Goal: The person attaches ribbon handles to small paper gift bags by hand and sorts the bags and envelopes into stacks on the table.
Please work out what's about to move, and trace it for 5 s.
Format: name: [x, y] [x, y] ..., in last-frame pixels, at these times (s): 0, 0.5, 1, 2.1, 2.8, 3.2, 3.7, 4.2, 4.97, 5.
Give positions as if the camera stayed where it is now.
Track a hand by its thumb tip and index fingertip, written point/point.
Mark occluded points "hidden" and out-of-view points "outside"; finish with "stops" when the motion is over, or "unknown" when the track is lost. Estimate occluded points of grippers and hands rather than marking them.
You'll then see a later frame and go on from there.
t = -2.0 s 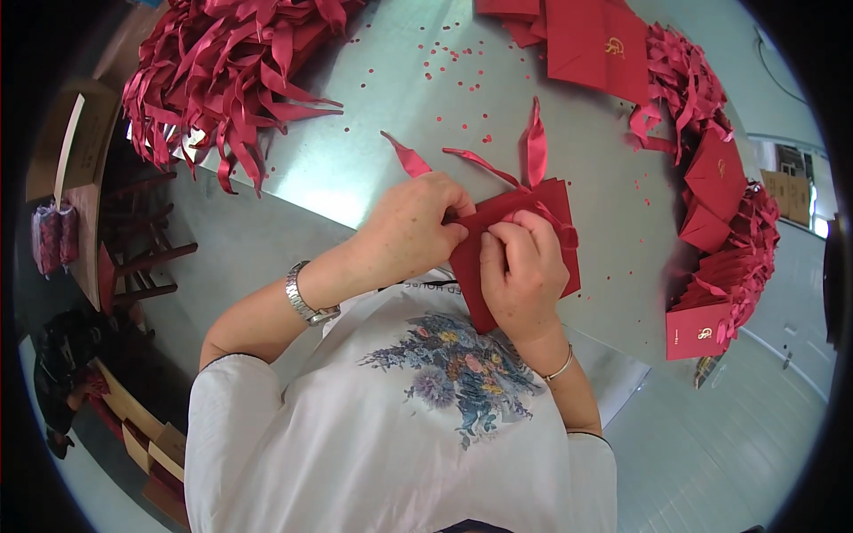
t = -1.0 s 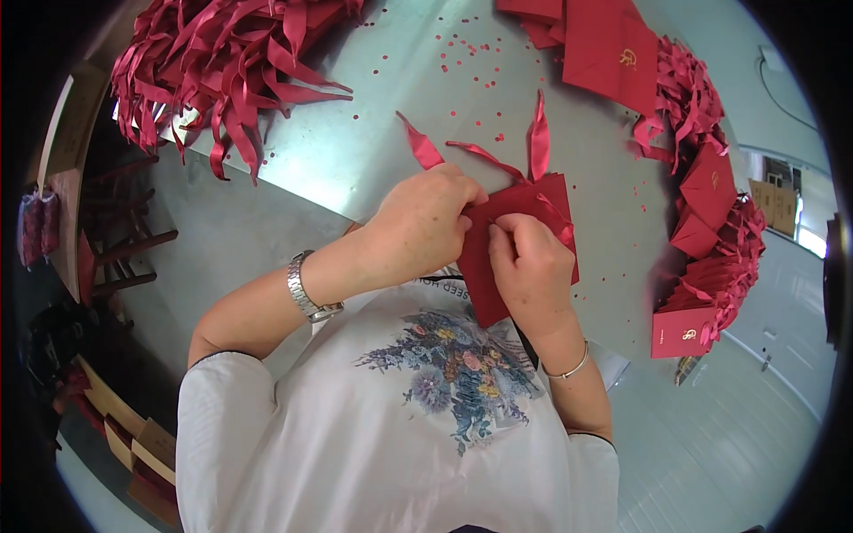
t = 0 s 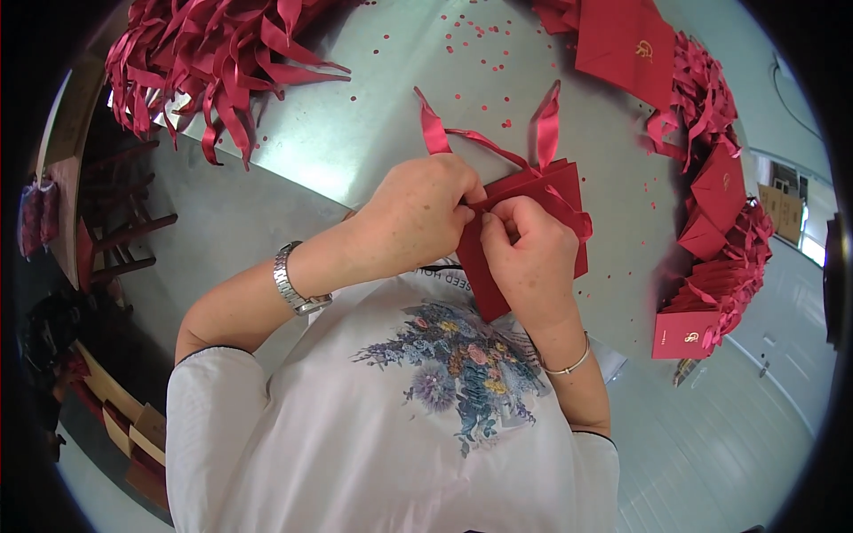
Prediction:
red gift bag with ribbon handles: [522, 237] [520, 207] [550, 234] [538, 211] [542, 212] [558, 221] [618, 284] [686, 350] [703, 313] [703, 313]
left hand: [462, 211]/[467, 201] [466, 203]/[486, 196] [484, 207]/[498, 203] [399, 70]/[416, 49] [496, 87]/[504, 85] [434, 83]/[436, 69] [474, 167]/[484, 156] [634, 312]/[666, 274] [673, 278]/[693, 247] [674, 278]/[693, 249]
right hand: [489, 215]/[499, 220] [480, 215]/[495, 199] [487, 224]/[512, 211] [518, 263]/[562, 218] [518, 265]/[562, 219] [521, 256]/[563, 214] [590, 223]/[609, 213] [662, 352]/[671, 356] [673, 307]/[697, 322] [675, 306]/[699, 322]

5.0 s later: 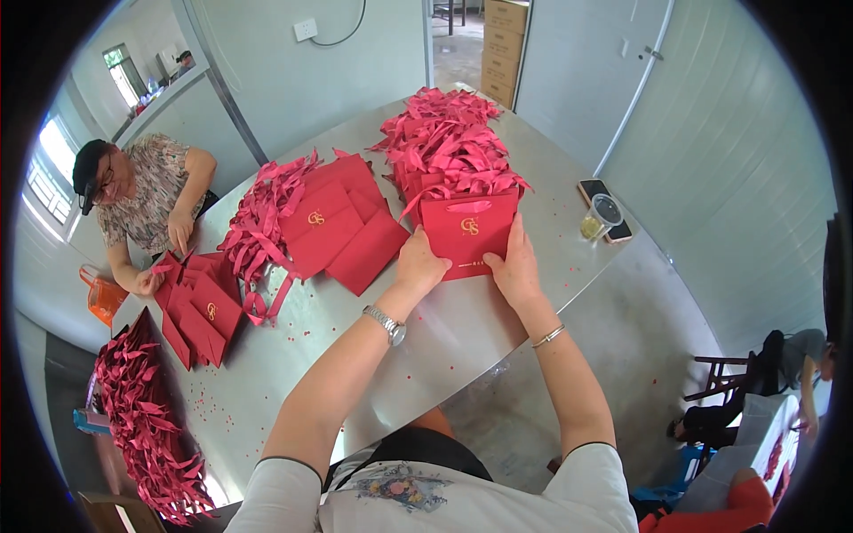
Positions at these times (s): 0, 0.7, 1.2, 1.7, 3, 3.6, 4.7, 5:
red gift bag with ribbon handles: [469, 236] [485, 241] stops
stack of flat red gift bags: [324, 215] [324, 215] [326, 213] [353, 215] [361, 227] [313, 251] [256, 347] [249, 351]
flat red gift bag with gold logo: [368, 253] [368, 253] [368, 253] [399, 278] [408, 303] [357, 365] [339, 422] [339, 422]
left hand: [447, 261]/[422, 229] [460, 269]/[429, 237] [325, 259]/[306, 252] [347, 251]/[314, 241] [352, 274]/[319, 248] [306, 328]/[269, 294] [257, 381]/[235, 361] [256, 389]/[225, 375]
right hand: [488, 258]/[519, 214] [507, 260]/[537, 229] [520, 257]/[549, 231] [365, 168]/[391, 162] [363, 187]/[370, 189] [324, 217]/[333, 193] [278, 295]/[287, 272] [386, 301]/[400, 266]

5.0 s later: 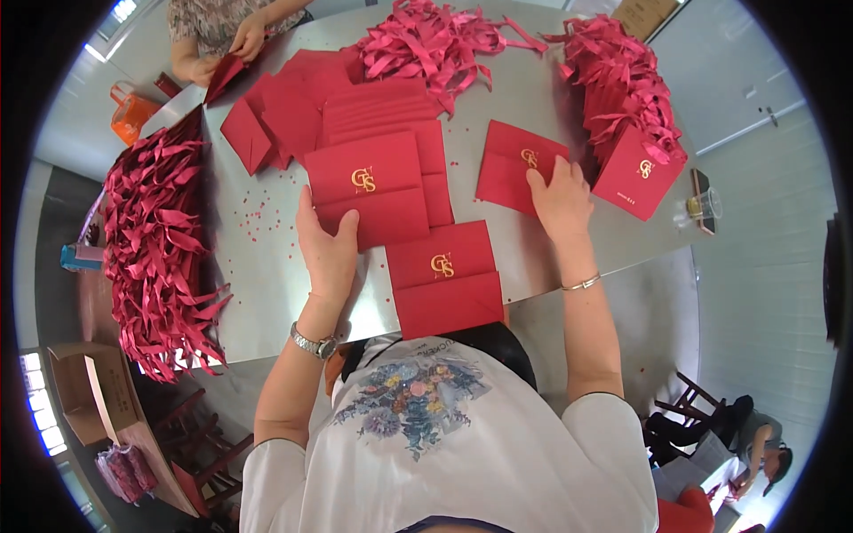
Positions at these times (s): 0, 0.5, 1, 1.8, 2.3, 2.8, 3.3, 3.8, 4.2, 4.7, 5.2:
flat red gift bag with gold logo: [444, 278] [447, 280] [473, 285] [339, 229] [282, 263] stops
flat red gift bag with gold logo: [521, 169] [514, 172] [558, 133] [524, 112] [412, 226] [409, 255] [409, 267] [411, 286] [414, 296] [408, 310] [416, 304]
pink satin ribbon: hidden hidden hidden hidden hidden hidden [466, 156] [456, 192] [454, 194] [458, 217] [439, 264]
left hand: [351, 215]/[308, 189] [419, 324]/[422, 291] [429, 321]/[435, 302] [332, 270]/[327, 245] [394, 214]/[385, 164] [403, 232]/[402, 210] [409, 238]/[407, 221] [407, 260]/[413, 243] [410, 271]/[421, 258] [420, 275]/[419, 268] [367, 259]/[369, 236]
right hand: [534, 175]/[562, 151] [535, 170]/[585, 150] [596, 157]/[602, 142] [571, 133]/[575, 113] [431, 209]/[425, 186] [475, 122]/[469, 109] [490, 217]/[489, 212] [428, 253]/[431, 246] [428, 261]/[433, 244] [429, 295]/[441, 270] [453, 282]/[456, 262]

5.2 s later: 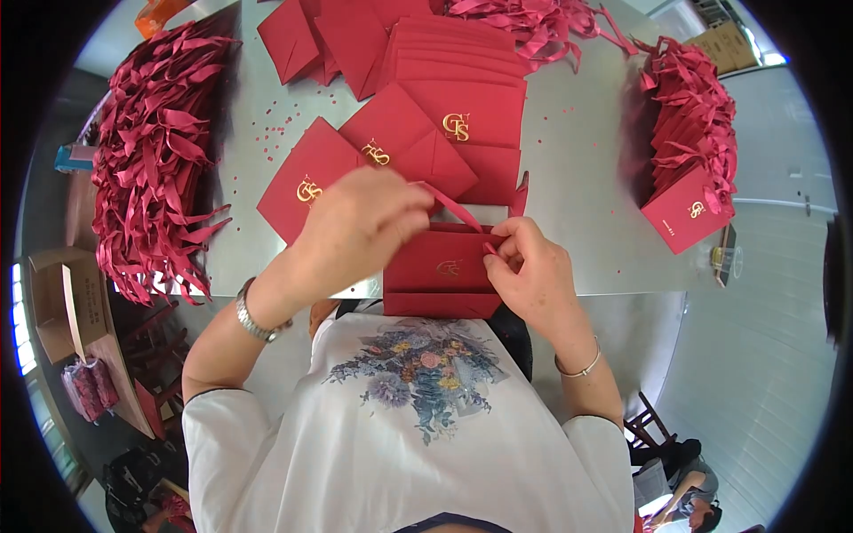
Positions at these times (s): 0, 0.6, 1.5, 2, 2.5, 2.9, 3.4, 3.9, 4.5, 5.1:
flat red gift bag with gold logo: [443, 270] [451, 272] [456, 276] [452, 277] [452, 275] [452, 277] [452, 277] [454, 275] [459, 272] [480, 239]
pink satin ribbon: [485, 237] [492, 262] [500, 245] [498, 244] [500, 240] [500, 242] [501, 248] [505, 243] [513, 246] [503, 223]
left hand: [408, 212]/[418, 186] [400, 253]/[415, 239] [416, 241]/[425, 225] [420, 248]/[427, 238] [420, 247]/[430, 236] [423, 253]/[432, 239] [429, 246]/[428, 236] [418, 247]/[429, 230] [424, 248]/[438, 229] [405, 223]/[408, 219]
right hand: [490, 258]/[499, 238] [544, 215]/[536, 204] [499, 320]/[493, 307] [451, 273]/[451, 261] [444, 272]/[456, 244] [425, 281]/[471, 185] [436, 267]/[451, 248] [438, 253]/[448, 254] [444, 248]/[455, 249] [427, 245]/[440, 245]

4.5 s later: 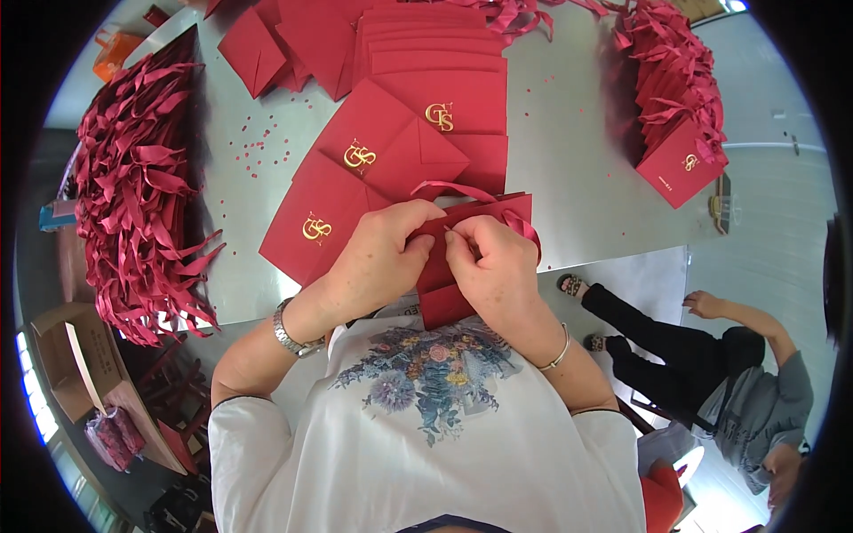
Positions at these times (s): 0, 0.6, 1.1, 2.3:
flat red gift bag with gold logo: [469, 259] [484, 222] [494, 241] [490, 255]
pink satin ribbon: [520, 224] [505, 202] [538, 217] [534, 218]
left hand: [429, 240]/[440, 218] [406, 217]/[408, 212] [442, 220]/[449, 209] [447, 223]/[455, 219]
right hand: [450, 236]/[461, 236] [432, 236]/[445, 234] [465, 226]/[477, 229] [477, 230]/[486, 231]

